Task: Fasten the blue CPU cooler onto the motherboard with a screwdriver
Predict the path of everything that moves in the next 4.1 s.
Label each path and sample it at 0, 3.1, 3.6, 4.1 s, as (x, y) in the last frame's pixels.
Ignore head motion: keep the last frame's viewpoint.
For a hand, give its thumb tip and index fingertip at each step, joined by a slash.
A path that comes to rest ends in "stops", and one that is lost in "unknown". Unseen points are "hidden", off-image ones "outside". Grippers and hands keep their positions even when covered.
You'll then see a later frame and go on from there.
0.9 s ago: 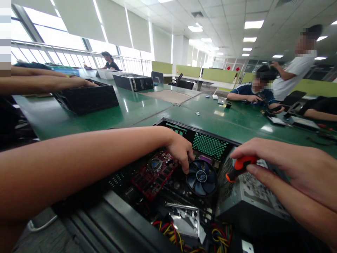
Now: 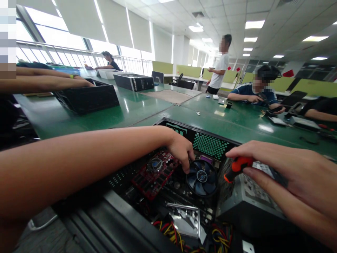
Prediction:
right hand: (246, 189)/(235, 171) (239, 218)/(224, 191) (247, 223)/(229, 192) (257, 231)/(234, 194)

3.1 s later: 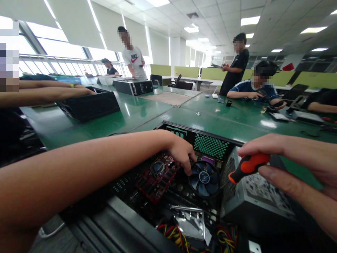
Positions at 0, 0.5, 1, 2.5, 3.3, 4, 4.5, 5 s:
orange and black screwdriver: (241, 171) (238, 171) (239, 174) (218, 191) (211, 183) (209, 184) (211, 185) (223, 178)
left hand: (187, 179)/(191, 174) (190, 180)/(193, 174) (189, 180)/(193, 175) (189, 183)/(211, 160) (185, 186)/(205, 169) (186, 186)/(204, 170) (184, 185)/(204, 170) (183, 188)/(196, 173)
right hand: (243, 220)/(227, 192) (252, 224)/(233, 194) (262, 232)/(238, 196) (275, 235)/(244, 190) (222, 229)/(202, 196) (233, 197)/(216, 189) (229, 221)/(213, 191) unknown

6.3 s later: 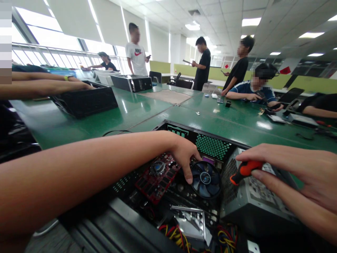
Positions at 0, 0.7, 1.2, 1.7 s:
orange and black screwdriver: (240, 175) (239, 176) (239, 177) (222, 189)
right hand: (253, 193)/(235, 171) (249, 200)/(235, 178) (252, 178)/(231, 165) (247, 203)/(222, 189)

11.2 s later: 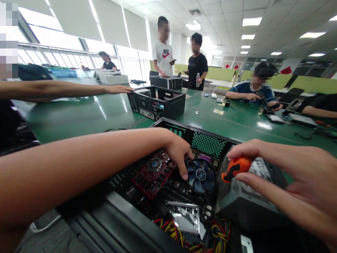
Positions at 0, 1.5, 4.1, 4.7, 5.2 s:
orange and black screwdriver: (232, 171) (210, 188) (228, 169) (231, 177) (232, 178)
right hand: (237, 173)/(223, 164) (221, 194)/(207, 188) (238, 169)/(215, 160) (238, 189)/(229, 174) unknown

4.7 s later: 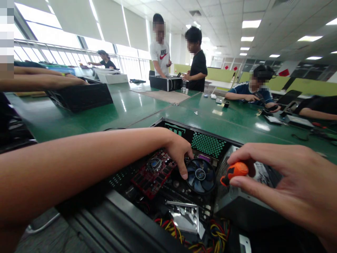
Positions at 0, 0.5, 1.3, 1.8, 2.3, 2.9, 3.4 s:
orange and black screwdriver: (232, 175) (233, 177) (236, 179) (231, 175) (227, 171) (207, 182) (204, 181)

